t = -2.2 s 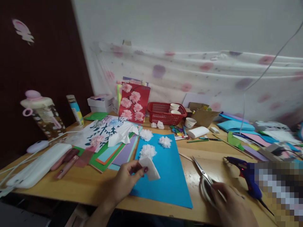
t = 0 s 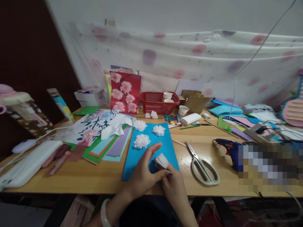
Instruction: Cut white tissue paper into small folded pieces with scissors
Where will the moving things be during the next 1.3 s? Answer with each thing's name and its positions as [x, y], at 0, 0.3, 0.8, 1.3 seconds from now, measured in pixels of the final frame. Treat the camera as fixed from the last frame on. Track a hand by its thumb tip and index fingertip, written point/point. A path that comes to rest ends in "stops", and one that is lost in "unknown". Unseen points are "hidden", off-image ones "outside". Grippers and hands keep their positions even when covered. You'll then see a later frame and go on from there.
folded white tissue piece: [162, 161] [162, 168] [159, 165] [159, 163]
left hand: [168, 170]/[160, 145] [160, 164]/[158, 145] [157, 157]/[152, 142] [155, 159]/[149, 143]
right hand: [160, 167]/[154, 164] [158, 169]/[152, 171] [159, 164]/[153, 165] [161, 163]/[154, 164]

